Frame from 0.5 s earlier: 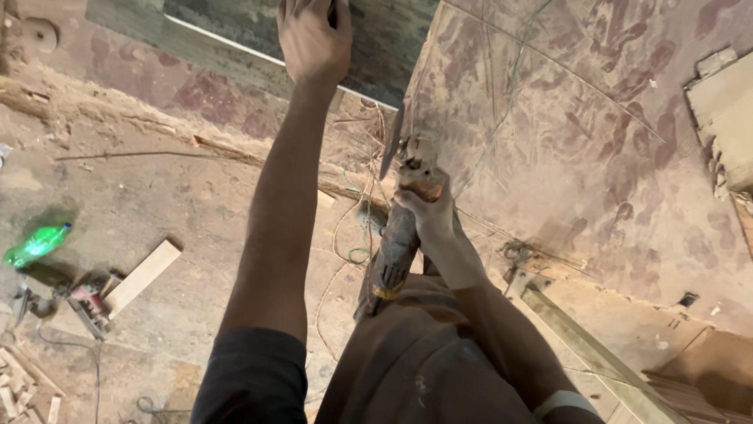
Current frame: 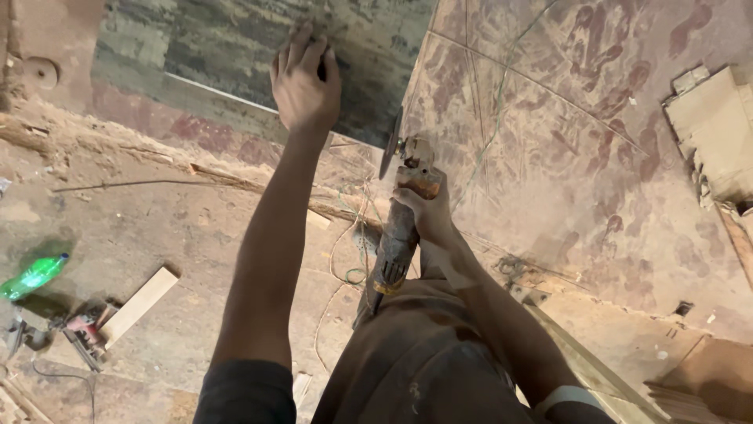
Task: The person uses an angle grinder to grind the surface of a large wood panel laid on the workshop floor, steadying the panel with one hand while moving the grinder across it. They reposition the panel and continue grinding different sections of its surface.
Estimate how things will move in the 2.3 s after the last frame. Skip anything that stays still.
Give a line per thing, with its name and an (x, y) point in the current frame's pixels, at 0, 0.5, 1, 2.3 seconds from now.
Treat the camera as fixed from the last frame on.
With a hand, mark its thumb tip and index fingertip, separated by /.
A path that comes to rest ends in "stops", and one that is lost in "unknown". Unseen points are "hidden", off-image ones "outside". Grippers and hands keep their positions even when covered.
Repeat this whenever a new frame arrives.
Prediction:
dusty angle grinder: (402, 214) (430, 127) (396, 231) (411, 164)
left hand: (327, 53)/(323, 42) (325, 61)/(320, 49) (324, 54)/(319, 41) (319, 67)/(314, 53)
right hand: (398, 191)/(415, 170) (429, 95)/(440, 81) (391, 214)/(413, 184) (411, 140)/(434, 116)

